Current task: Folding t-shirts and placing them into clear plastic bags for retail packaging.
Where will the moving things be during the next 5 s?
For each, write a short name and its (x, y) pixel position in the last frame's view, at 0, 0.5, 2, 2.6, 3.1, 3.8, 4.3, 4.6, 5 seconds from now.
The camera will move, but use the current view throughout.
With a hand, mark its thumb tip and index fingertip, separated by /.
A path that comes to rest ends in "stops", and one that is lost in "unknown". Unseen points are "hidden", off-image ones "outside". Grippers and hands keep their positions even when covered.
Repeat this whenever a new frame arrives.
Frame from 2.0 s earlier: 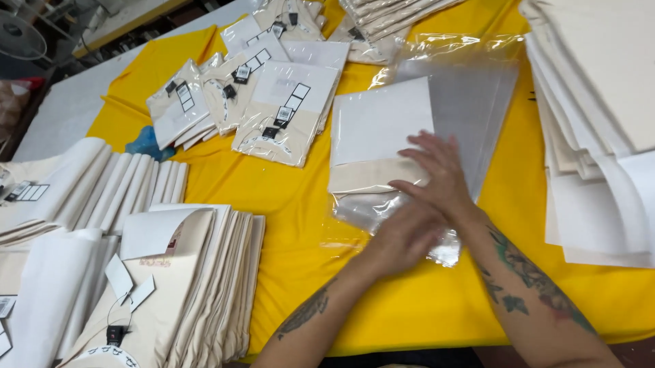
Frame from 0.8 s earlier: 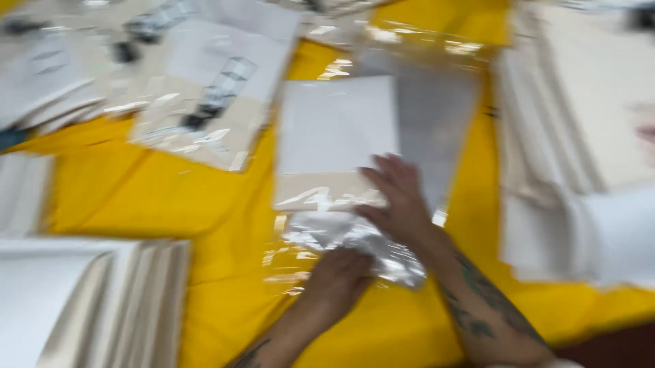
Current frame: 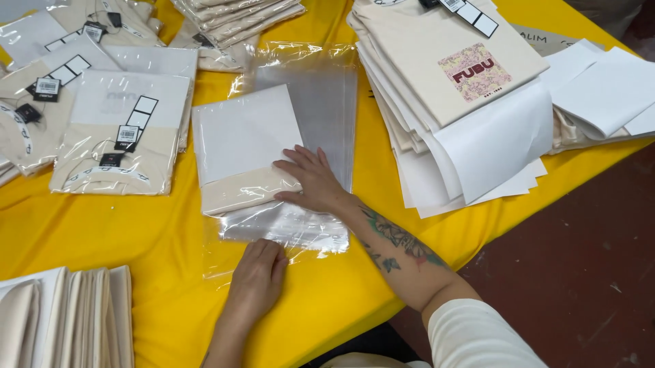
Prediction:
folded cream t-shirt in clear bag: (249, 151) (251, 152) (245, 160) (245, 154) (249, 152) (239, 161) (239, 167) (244, 168) (244, 162)
thin clear adhesive backing strip: hidden hidden (274, 261) (273, 261) (285, 278) (274, 303) (288, 273) (288, 297) hidden
left hand: (283, 259)/(280, 266) (285, 258)/(286, 261) (238, 274)/(241, 265) (241, 269)/(243, 267) (261, 327)/(261, 330) (240, 345)/(227, 319) (298, 294)/(284, 290) (292, 341)/(294, 348) outside
right hand: (276, 196)/(275, 164) (276, 197)/(275, 165) (277, 200)/(274, 168) (277, 197)/(275, 166) (276, 194)/(277, 164) (284, 244)/(277, 225) (288, 234)/(283, 222) (290, 230)/(282, 222) (321, 225)/(308, 208)

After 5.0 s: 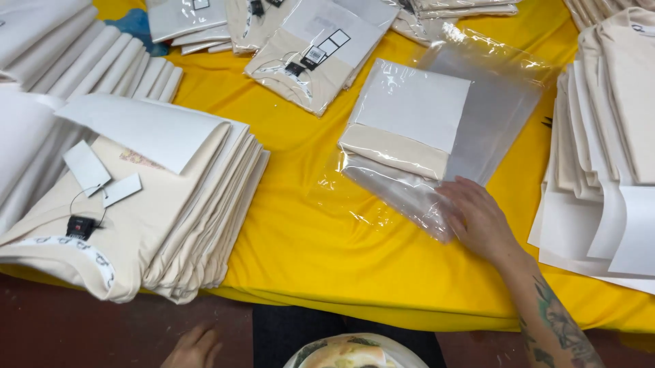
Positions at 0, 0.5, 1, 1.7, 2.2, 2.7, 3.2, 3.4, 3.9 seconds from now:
folded cream t-shirt in clear bag: (406, 121) (425, 113) (422, 129) (425, 131) (416, 134) (417, 128) (414, 135) (412, 135) (411, 131)
left hand: (216, 343)/(216, 324) (399, 182)/(409, 167) (421, 120)/(413, 109) (411, 172)/(414, 175) (361, 199)/(367, 179) (354, 169)/(359, 169) (350, 167)/(354, 166) (353, 156)/(353, 159) (415, 228)/(413, 225)
right hand: (441, 210)/(435, 190) (426, 187)/(423, 189) (458, 189)/(460, 194) (455, 176)/(447, 180) (457, 164)/(448, 168) (445, 199)/(446, 165) (460, 169)/(452, 177) (461, 157)/(455, 171) (460, 154)/(458, 164)

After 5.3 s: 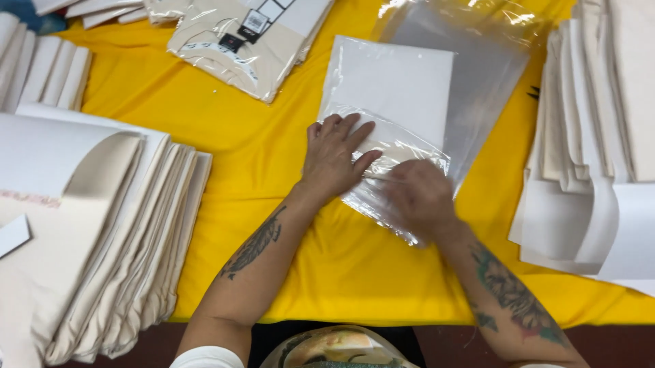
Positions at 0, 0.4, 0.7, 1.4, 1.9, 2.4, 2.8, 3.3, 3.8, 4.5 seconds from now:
folded cream t-shirt in clear bag: (387, 110) (376, 103) (372, 100) (363, 103) (368, 119) (363, 114) (360, 120) stops
left hand: (379, 155)/(374, 126) (367, 153)/(355, 118) (339, 129)/(334, 108) (317, 125)/(322, 107) (323, 137)/(334, 116) (324, 126)/(330, 121) stops
right hand: (403, 179)/(399, 171) (390, 154)/(398, 129) (392, 121)/(424, 94) (408, 115)/(407, 91) (437, 99)/(432, 111) (435, 98)/(418, 102) (429, 98)/(413, 105) (418, 103)/(409, 109) stops

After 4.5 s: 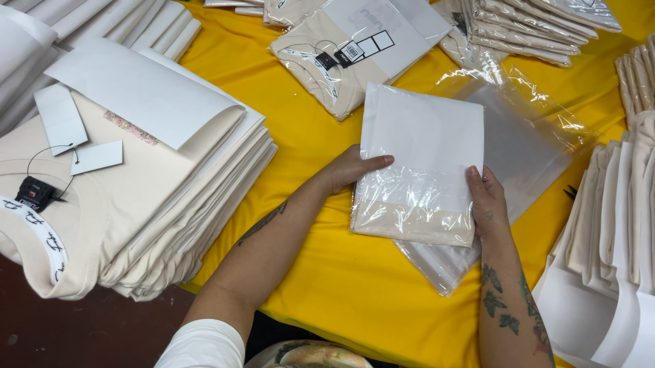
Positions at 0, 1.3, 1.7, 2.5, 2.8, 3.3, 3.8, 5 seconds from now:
folded cream t-shirt in clear bag: (419, 164) (418, 165) (419, 165) (418, 165) (418, 164) (418, 165) (417, 164) outside
left hand: (395, 158)/(392, 157) (395, 158)/(392, 156) (396, 158)/(392, 156) (395, 158)/(392, 157) (394, 157)/(392, 156) (395, 157)/(392, 156) (396, 157)/(392, 156) (421, 7)/outside

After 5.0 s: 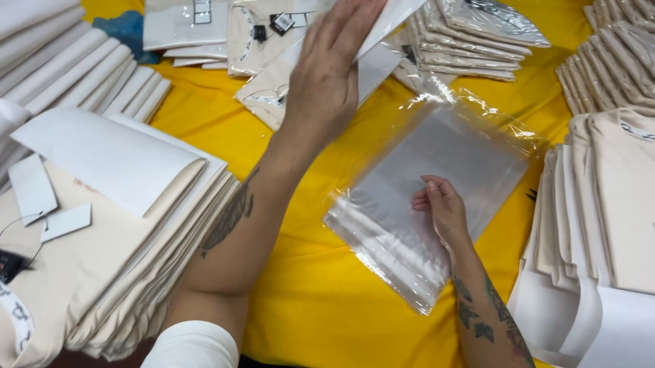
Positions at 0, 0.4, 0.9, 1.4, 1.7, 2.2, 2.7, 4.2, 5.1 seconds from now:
folded cream t-shirt in clear bag: (374, 20) (309, 74) stops
folded cream t-shirt with paper and tags: (67, 220) (67, 220) (67, 220) (67, 220) (67, 220) (69, 221) (48, 229) (311, 282) (343, 302)
clear plastic bag: (435, 192) (445, 188) (433, 188) (430, 182) (430, 182) (430, 182) (430, 182) (439, 186) (441, 179)
left hand: (343, 57)/(376, 3) (373, 185)/(377, 166) (326, 215)/(331, 179) unknown
right hand: (431, 183)/(422, 178) (390, 210)/(401, 183) (394, 205)/(405, 180) (293, 199)/(291, 173) (188, 154)/(186, 152) (166, 142)/(188, 148) (160, 176)/(166, 150) (396, 203)/(392, 208) (409, 202)/(403, 211)

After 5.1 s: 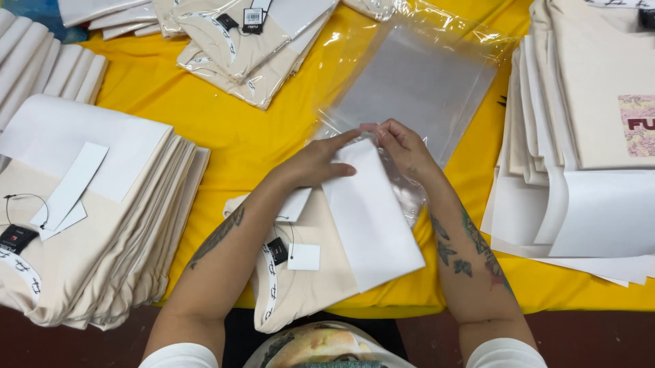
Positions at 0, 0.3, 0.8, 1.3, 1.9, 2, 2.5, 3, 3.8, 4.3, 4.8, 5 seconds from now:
folded cream t-shirt with paper and tags: (322, 235) (324, 233) (319, 232) (321, 241) (323, 244) stops
clear plastic bag: (404, 97) (411, 99) (413, 98) (414, 99) (415, 94) (415, 94) (415, 102) (411, 105) (407, 109) (409, 113) (408, 128) (402, 126)
left hand: (354, 173)/(363, 133) (350, 169)/(349, 129) (338, 163)/(330, 116) (348, 175)/(339, 130) (357, 133)/(343, 129) (356, 127)/(349, 128) (332, 137)/(329, 126) (374, 131)/(362, 122) (306, 100)/(311, 89) (350, 178)/(348, 159) (357, 229)/(370, 189) (361, 220)/(380, 201)
right hand: (374, 127)/(370, 138) (379, 127)/(373, 141) (375, 126)/(374, 128) (366, 135)/(363, 143) (387, 121)/(382, 128) (388, 121)/(382, 128) (398, 118)/(389, 126) (390, 134)/(394, 138) (351, 154)/(358, 164) (387, 201)/(380, 183) (407, 259)/(410, 254) (409, 267)/(411, 258)

